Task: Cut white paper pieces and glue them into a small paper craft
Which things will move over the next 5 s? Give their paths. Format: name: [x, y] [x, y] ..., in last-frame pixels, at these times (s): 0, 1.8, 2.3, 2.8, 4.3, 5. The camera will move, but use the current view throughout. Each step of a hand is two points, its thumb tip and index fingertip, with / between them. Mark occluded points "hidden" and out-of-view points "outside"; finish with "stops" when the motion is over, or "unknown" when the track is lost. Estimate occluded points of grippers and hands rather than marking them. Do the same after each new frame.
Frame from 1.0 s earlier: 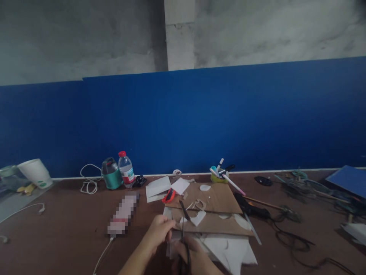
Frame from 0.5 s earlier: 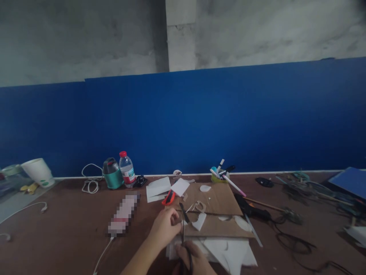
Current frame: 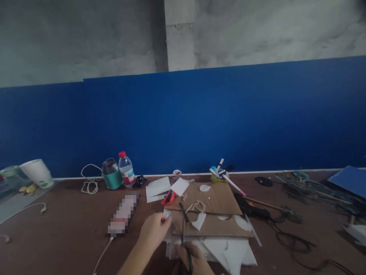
black-handled scissors: hidden [185, 240] [185, 240] [187, 238] [190, 215] [184, 213]
large brown cardboard sheet: [212, 226] [208, 221] [211, 225] [213, 225] [202, 225] [198, 226]
left hand: [167, 219]/[165, 225] [181, 219]/[174, 230] [182, 218]/[176, 230] [184, 219]/[180, 233] [174, 215]/[172, 227] [172, 214]/[168, 225]

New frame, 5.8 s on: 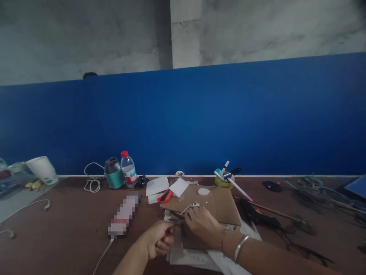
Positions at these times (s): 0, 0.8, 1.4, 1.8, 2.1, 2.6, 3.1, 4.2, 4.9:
black-handled scissors: [182, 218] [180, 221] [208, 188] [212, 187] [210, 189] [217, 188] [220, 186] [218, 188] [213, 192]
large brown cardboard sheet: [200, 235] [208, 231] stops
small brown cardboard piece: hidden [170, 222] [194, 186] [198, 185] [199, 192] [201, 192] [210, 197] [203, 198] [192, 184]
small white paper cutout: hidden hidden hidden hidden hidden [201, 190] [180, 192] [183, 194] hidden
left hand: [179, 220]/[170, 233] [172, 220]/[164, 228] [196, 187]/[195, 197] [199, 187]/[197, 196] [199, 188]/[204, 189] [206, 197]/[201, 190] [187, 190]/[180, 183] [201, 193]/[204, 199] [191, 184]/[188, 189]
right hand: [190, 219]/[189, 218] [192, 223]/[189, 222] [200, 193]/[201, 189] [203, 191]/[203, 188] [203, 197]/[201, 192] [205, 192]/[205, 185] [210, 187]/[211, 186] [208, 189]/[209, 185] [202, 192]/[203, 189]

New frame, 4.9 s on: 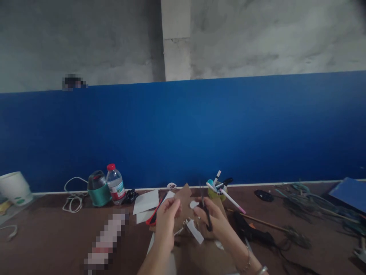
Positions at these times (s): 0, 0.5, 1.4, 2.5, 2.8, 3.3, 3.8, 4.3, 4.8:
black-handled scissors: [204, 207] [192, 219] [192, 219] [191, 218] [192, 217] stops
right hand: [193, 208]/[194, 203] [183, 220]/[181, 216] [180, 224]/[181, 217] [181, 219]/[184, 221] [181, 218]/[186, 223] [183, 220]/[190, 226] [183, 221]/[190, 223] [183, 221]/[190, 226] [183, 221]/[186, 221]

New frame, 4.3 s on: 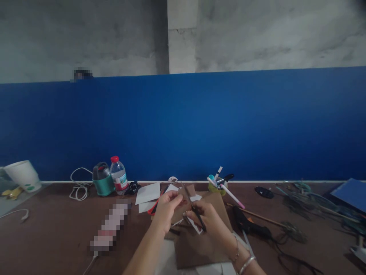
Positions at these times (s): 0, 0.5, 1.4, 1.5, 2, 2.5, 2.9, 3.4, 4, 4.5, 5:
left hand: [187, 194]/[183, 196] [187, 196]/[183, 200] [185, 192]/[183, 199] [186, 192]/[183, 200] [187, 195]/[183, 204] [185, 195]/[181, 202] [187, 195]/[187, 196] [186, 197]/[188, 196] [184, 193]/[185, 199] stops
right hand: [183, 212]/[189, 217] [183, 212]/[186, 212] [185, 213]/[188, 209] [185, 212]/[187, 209] [185, 212]/[188, 205] [186, 212]/[187, 199] [185, 212]/[186, 201] stops

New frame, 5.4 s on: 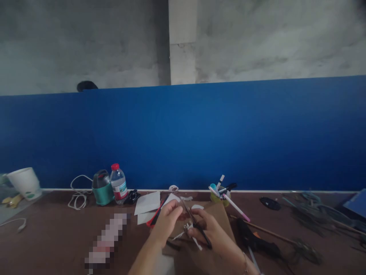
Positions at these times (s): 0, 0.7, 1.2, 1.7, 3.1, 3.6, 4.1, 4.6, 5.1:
black-handled scissors: [194, 222] [193, 222] [192, 225] [190, 225] hidden [200, 213] [207, 215] [213, 217] [196, 224]
small brown cardboard piece: [183, 209] [185, 208] [184, 213] [183, 215] [186, 220] [190, 217] [189, 215] [189, 220] [188, 214]
left hand: [185, 206]/[185, 212] [187, 209]/[188, 215] [187, 212]/[185, 220] [188, 214]/[185, 222] [187, 227]/[186, 230] [190, 212]/[189, 217] [188, 211]/[188, 216] [188, 222]/[190, 227] [187, 209]/[187, 213]

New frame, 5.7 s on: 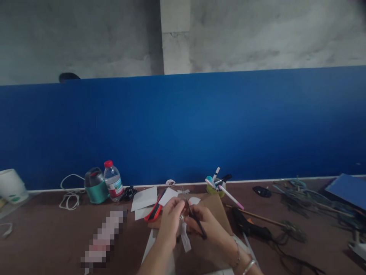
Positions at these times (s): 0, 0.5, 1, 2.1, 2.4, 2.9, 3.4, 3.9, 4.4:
black-handled scissors: [193, 215] [192, 215] [192, 214] [197, 219] [200, 215] [199, 205] [194, 214] stops
small brown cardboard piece: [185, 202] [184, 202] [184, 201] [185, 210] [188, 213] [190, 209] [186, 206] stops
left hand: [185, 201]/[184, 207] [185, 200]/[184, 207] [185, 200]/[184, 206] [186, 210]/[184, 212] [187, 213]/[185, 214] [189, 207]/[186, 209] [186, 202]/[185, 206] stops
right hand: [182, 220]/[186, 219] [182, 218]/[187, 221] [183, 218]/[189, 222] [189, 230]/[195, 233] [191, 222]/[194, 223] [189, 207]/[195, 213] [185, 220]/[190, 219] [190, 221]/[191, 221] [193, 221]/[192, 221]

